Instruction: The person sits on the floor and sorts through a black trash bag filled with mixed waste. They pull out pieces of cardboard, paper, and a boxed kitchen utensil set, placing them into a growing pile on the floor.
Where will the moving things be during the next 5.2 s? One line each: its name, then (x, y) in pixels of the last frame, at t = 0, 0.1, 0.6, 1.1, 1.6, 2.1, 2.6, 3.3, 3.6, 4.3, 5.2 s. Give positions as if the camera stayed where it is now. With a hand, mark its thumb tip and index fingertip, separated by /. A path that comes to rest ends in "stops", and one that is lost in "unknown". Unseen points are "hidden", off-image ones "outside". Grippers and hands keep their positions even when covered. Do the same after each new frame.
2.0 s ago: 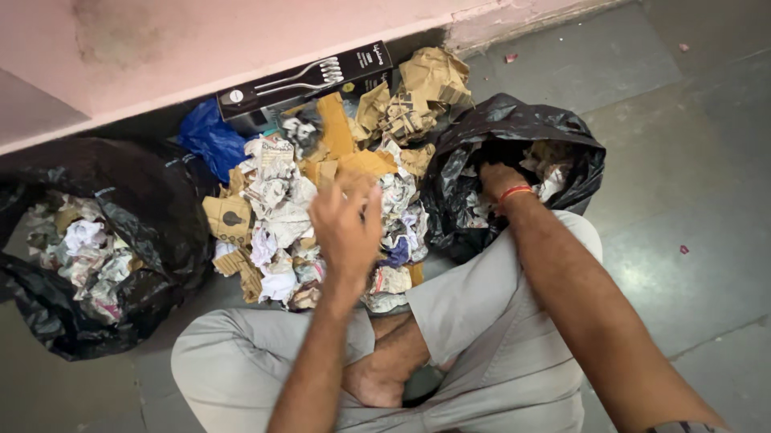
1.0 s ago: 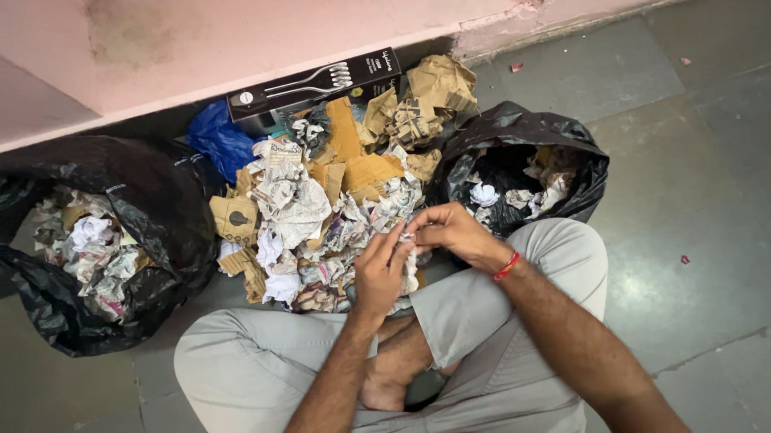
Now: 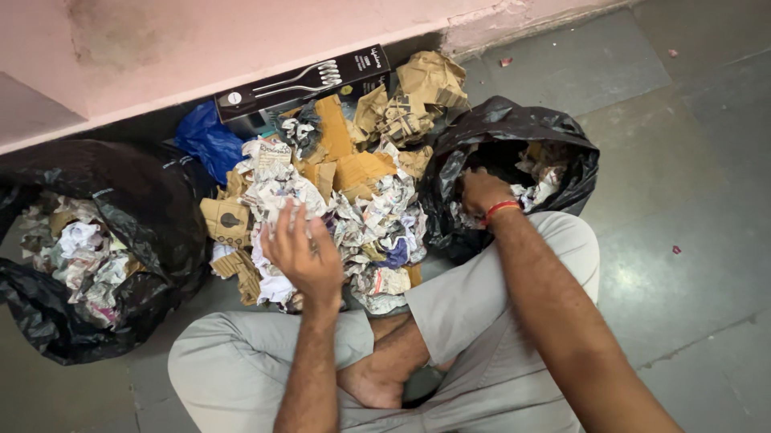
white crumpled paper ball: hidden hidden (453, 190) (334, 226) (257, 202) (236, 218) stops
small newspaper scrap: hidden hidden hidden hidden hidden (472, 205) (409, 239) hidden hidden hidden hidden
yellow and purple printed paper: hidden hidden hidden hidden hidden hidden hidden hidden hidden (402, 230) (356, 193)
left hand: (314, 218)/(305, 205) (332, 226)/(327, 213) (422, 251)/(404, 221) (344, 222)/(325, 204) (289, 206)/(243, 195) (326, 215)/(307, 198) (406, 242)/(406, 223) (294, 210)/(262, 208) (310, 214)/(298, 203) (401, 245)/(402, 219) (378, 226)/(372, 208)
right hand: (468, 197)/(468, 183) (472, 198)/(471, 182) (464, 169)/(460, 170) (439, 187)/(431, 200) (472, 199)/(474, 186) (477, 193)/(473, 189) (410, 229)/(407, 224) (463, 184)/(465, 169) (472, 162)/(485, 158) (425, 221)/(422, 214) (493, 204)/(492, 192)

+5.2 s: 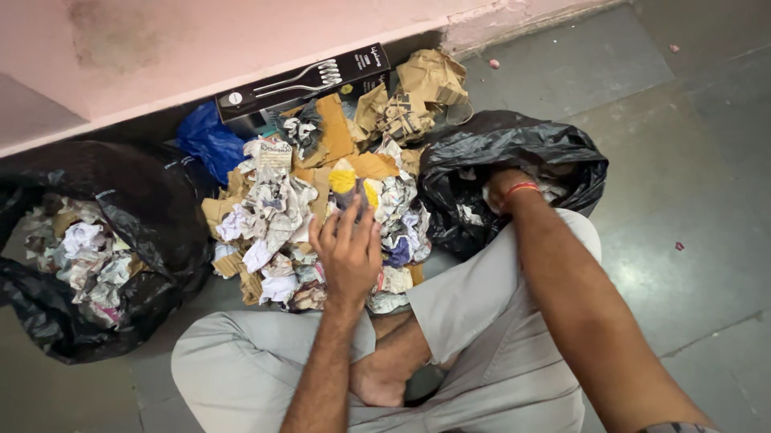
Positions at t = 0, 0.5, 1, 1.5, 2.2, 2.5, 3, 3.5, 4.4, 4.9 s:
off-white crumpled newspaper wad: (490, 192) (421, 226) (332, 195) (337, 214) stops
small white paper scrap: hidden hidden hidden (468, 183) (383, 231) (301, 198) hidden hidden hidden hidden
crumpled newspaper with dark dot: hidden hidden hidden hidden hidden hidden hidden (451, 206) (286, 194) (300, 191)
left hand: (376, 226)/(370, 208) (433, 256)/(424, 225) (348, 221)/(331, 198) (345, 218)/(322, 208) (376, 235)/(375, 221) (343, 218)/(303, 202) (346, 220)/(327, 208) (433, 252)/(417, 219) (328, 218)/(283, 201) (323, 217)/(303, 200)
right hand: (492, 202)/(490, 191) (425, 238)/(417, 220) (481, 183)/(482, 177) (477, 177)/(479, 177) (436, 212)/(430, 209) (502, 181)/(507, 175) (468, 161)/(476, 150) (466, 201)/(460, 196) (500, 191)/(499, 181) (483, 180)/(483, 177)

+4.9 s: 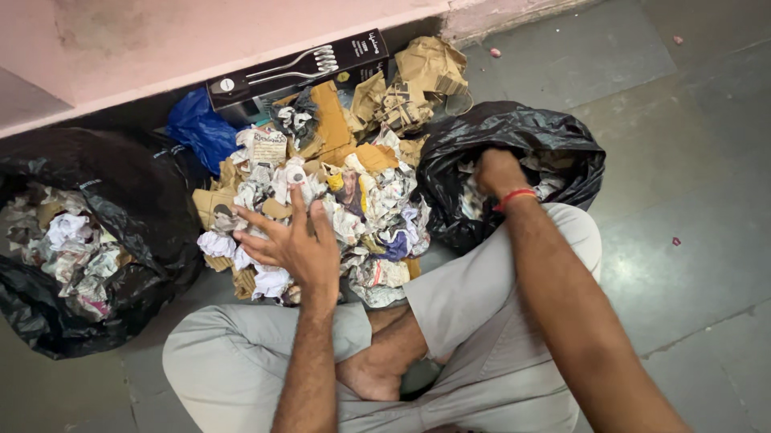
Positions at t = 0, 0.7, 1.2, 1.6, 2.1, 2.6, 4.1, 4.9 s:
smaller black trash bag: (510, 167) (510, 167) (510, 167) (519, 155) stops
small grey newspaper strip: (475, 198) (404, 246) (311, 238) (300, 225) (299, 230) (284, 227) hidden hidden
large crumpled newspaper piece: hidden hidden hidden hidden hidden (499, 159) (353, 232) (359, 239)
left hand: (319, 210)/(300, 192) (417, 243)/(412, 220) (315, 228)/(330, 245) (302, 223)/(295, 199) (301, 217)/(296, 201) (300, 221)/(287, 218) (344, 217)/(344, 209) (323, 219)/(364, 214)
right hand: (483, 173)/(483, 170) (415, 234)/(401, 228) (510, 161)/(510, 148) (507, 139)/(508, 134) (525, 164)/(528, 160) (514, 148)/(510, 130) (369, 258)/(360, 238) (370, 255)/(350, 232)

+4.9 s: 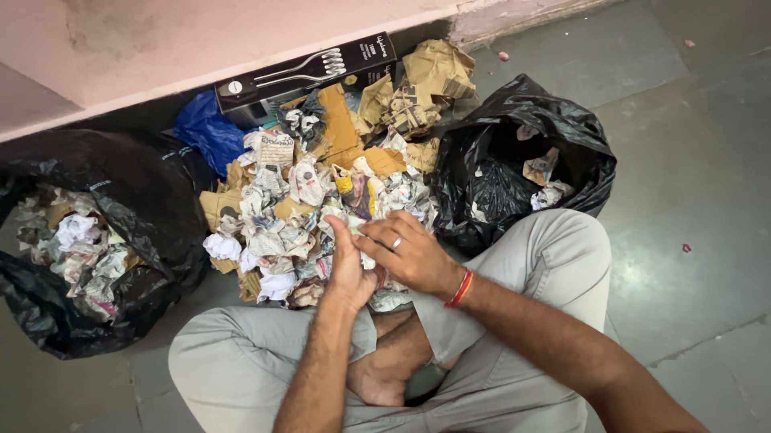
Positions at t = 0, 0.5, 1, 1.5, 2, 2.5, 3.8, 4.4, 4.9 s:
large crumpled newspaper piece: (365, 243) (418, 154) (370, 131) (384, 146) stops
tiny pale paper scrap: hidden hidden hidden hidden hidden hidden hidden (422, 212) (322, 226)
left hand: (329, 222)/(370, 217) (376, 227)/(377, 208) (354, 218)/(312, 197) (349, 210)/(297, 189) (360, 232)/(312, 204) (373, 228)/(329, 200) (374, 224)/(365, 207) (421, 251)/(392, 204) (317, 225)/(337, 246)
right hand: (376, 258)/(356, 235) (415, 149)/(416, 141) (381, 147)/(372, 129) (356, 209)/(354, 173) (365, 232)/(363, 196) (482, 169)/(511, 163) (501, 171)/(503, 165) (441, 212)/(434, 208) (408, 220)/(398, 203)

